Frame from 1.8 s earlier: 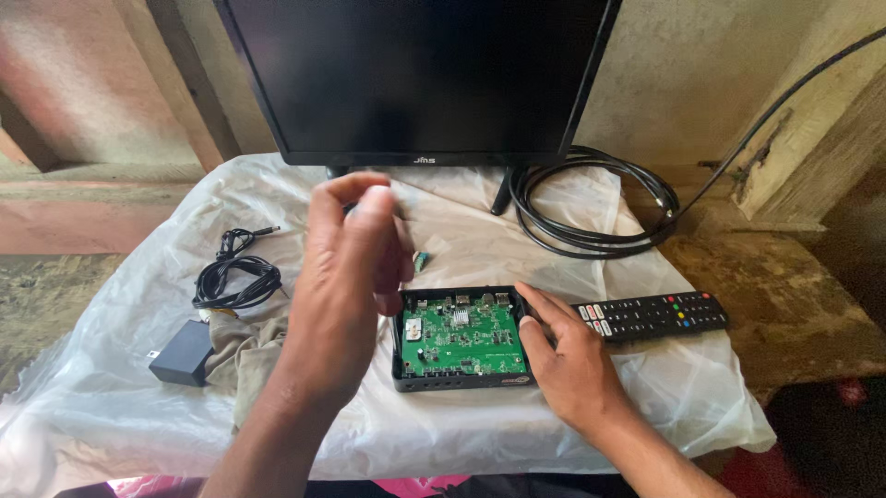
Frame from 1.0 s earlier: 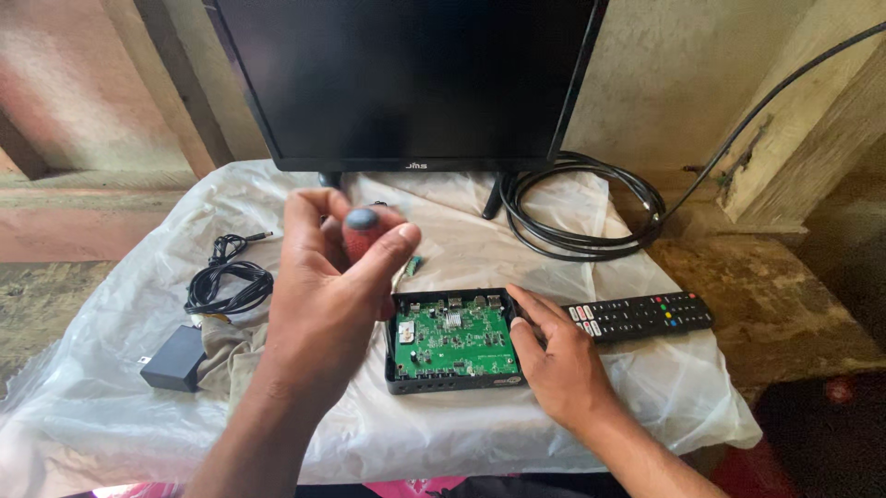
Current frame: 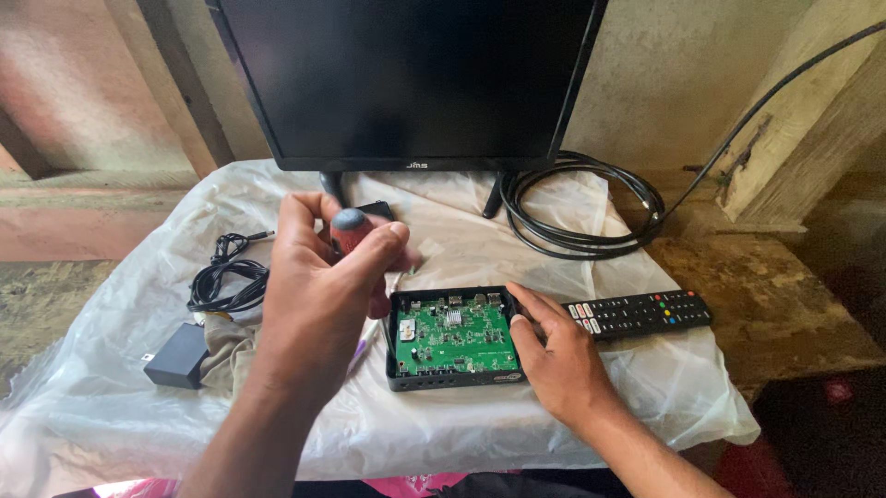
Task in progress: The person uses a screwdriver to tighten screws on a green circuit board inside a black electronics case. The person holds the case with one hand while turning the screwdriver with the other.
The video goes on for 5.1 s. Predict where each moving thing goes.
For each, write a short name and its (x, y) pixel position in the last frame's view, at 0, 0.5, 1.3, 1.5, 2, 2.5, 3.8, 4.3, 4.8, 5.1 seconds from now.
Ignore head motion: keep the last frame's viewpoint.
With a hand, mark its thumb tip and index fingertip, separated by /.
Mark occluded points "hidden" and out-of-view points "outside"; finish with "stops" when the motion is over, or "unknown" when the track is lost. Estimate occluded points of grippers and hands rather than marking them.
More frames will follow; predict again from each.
screwdriver with red and blue handle: (368, 274) (363, 270) (382, 267) (371, 275) (372, 271) (367, 271) (383, 270) (394, 268) (384, 271) (396, 278)
left hand: (394, 226)/(354, 221) (392, 215)/(351, 213) (377, 202)/(397, 188) (407, 223)/(359, 226) (406, 222)/(356, 212) (399, 224)/(355, 209) (365, 203)/(394, 186) (387, 208)/(409, 188) (360, 207)/(413, 202) (434, 230)/(399, 213)

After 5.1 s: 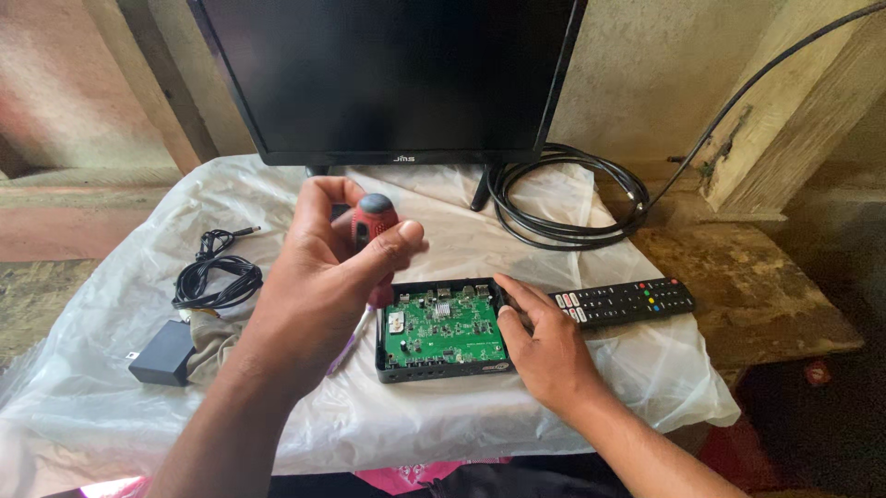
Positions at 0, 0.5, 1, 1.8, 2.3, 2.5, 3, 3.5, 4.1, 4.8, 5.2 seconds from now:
screwdriver with red and blue handle: (379, 271) (376, 269) (378, 269) (372, 234) (363, 231) (359, 218) (358, 218) (356, 222) (360, 223) (364, 224) (368, 219)
left hand: (416, 223)/(382, 207) (402, 218)/(378, 208) (393, 219)/(381, 208) (364, 176)/(371, 145) (379, 185)/(350, 161) (384, 161)/(344, 146) (375, 154)/(351, 143) (367, 162)/(354, 154) (336, 147)/(360, 140) (375, 165)/(361, 158) (361, 149)/(372, 142)

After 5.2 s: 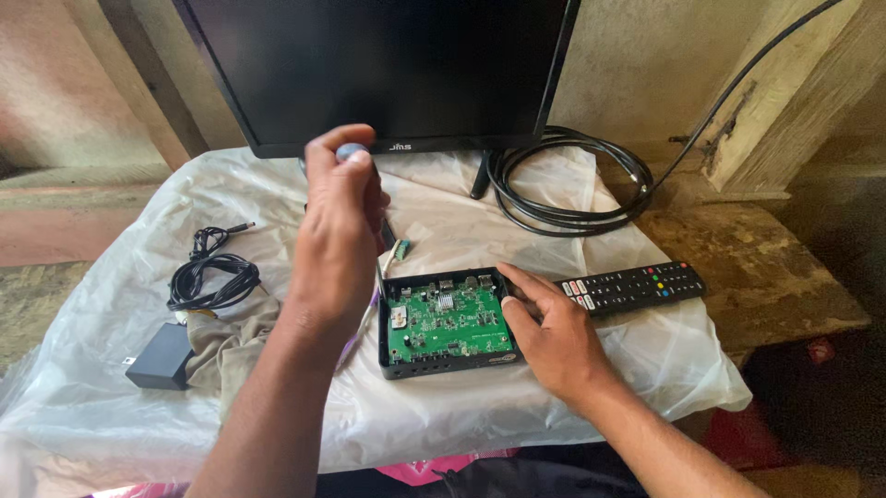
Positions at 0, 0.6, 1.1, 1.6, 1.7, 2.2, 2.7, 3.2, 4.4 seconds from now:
screwdriver with red and blue handle: (371, 216) (371, 215) (379, 233) (382, 228) (392, 222) (390, 220) (378, 218) (377, 219) (364, 222)
left hand: (363, 143)/(373, 135) (354, 137)/(371, 136) (379, 171)/(399, 158) (406, 175)/(409, 147) (431, 186)/(415, 164) (414, 176)/(404, 158) (405, 170)/(389, 154) (393, 167)/(385, 145) (393, 167)/(360, 156)

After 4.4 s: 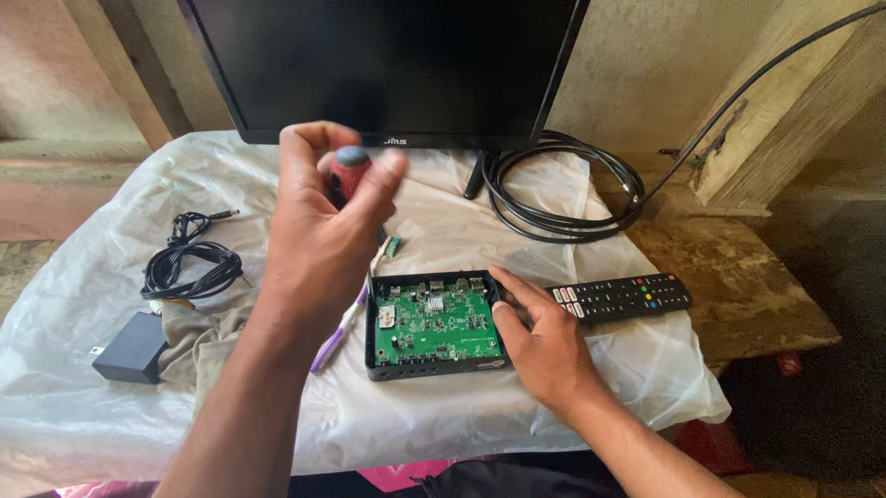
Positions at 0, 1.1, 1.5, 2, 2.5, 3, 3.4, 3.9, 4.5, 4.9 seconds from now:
screwdriver with red and blue handle: (361, 216) (365, 214) (372, 210) (380, 214) (379, 215) (377, 215) (370, 221) (409, 211) (444, 218) (427, 218)
left hand: (394, 160)/(359, 147) (362, 146)/(378, 118) (399, 174)/(360, 138) (423, 179)/(384, 154) (414, 182)/(385, 162) (401, 175)/(382, 161) (371, 154)/(392, 132) (426, 142)/(403, 124) (485, 180)/(460, 157) (455, 170)/(424, 147)

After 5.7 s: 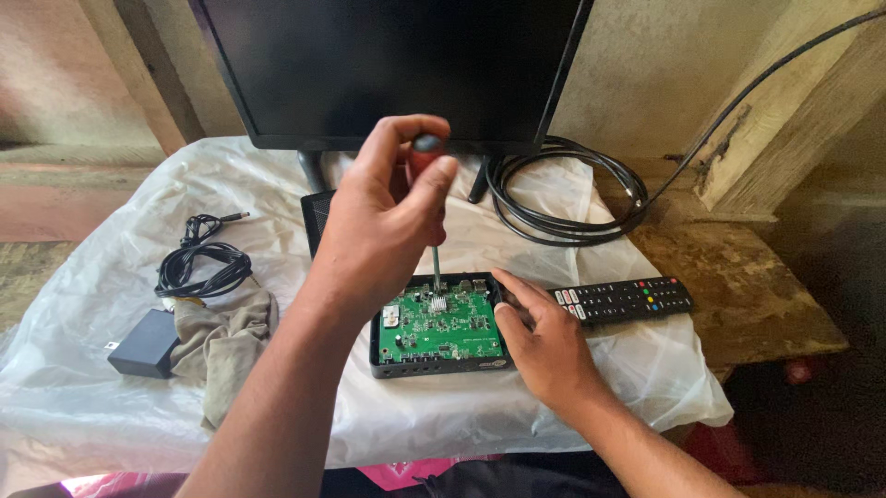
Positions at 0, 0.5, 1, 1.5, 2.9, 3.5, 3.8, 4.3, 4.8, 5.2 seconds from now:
screwdriver with red and blue handle: (433, 216) (443, 211) (443, 213) (437, 217) (437, 218) (437, 218) (447, 215) stops
left hand: (453, 164)/(446, 133) (471, 164)/(466, 145) (468, 164)/(462, 140) (444, 146)/(455, 126) (491, 176)/(453, 151) (466, 168)/(449, 155) (496, 185)/(462, 174) (495, 176)/(475, 161) (497, 176)/(478, 165) (456, 155)/(469, 142)

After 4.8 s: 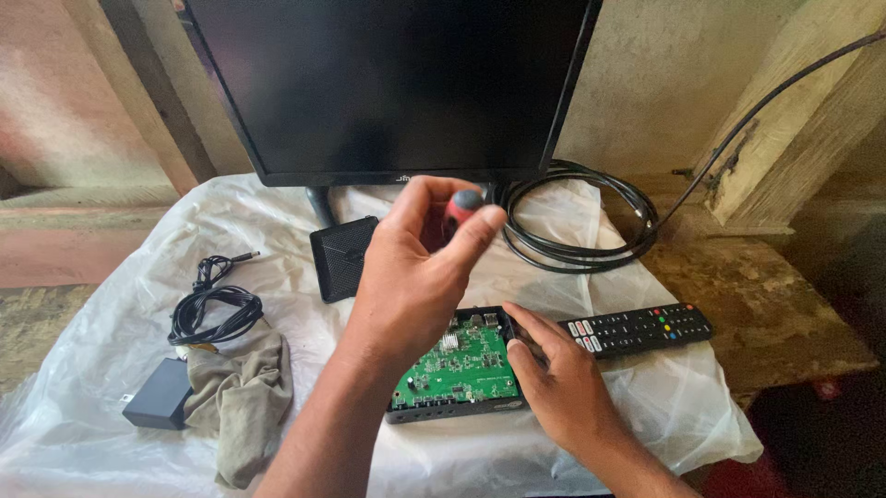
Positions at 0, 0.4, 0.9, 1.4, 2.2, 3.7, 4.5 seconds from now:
left hand: (500, 213)/(480, 199) (458, 193)/(471, 177) (455, 194)/(463, 172) (454, 193)/(452, 181) (516, 221)/(482, 203) (459, 196)/(466, 176) (491, 207)/(452, 185)

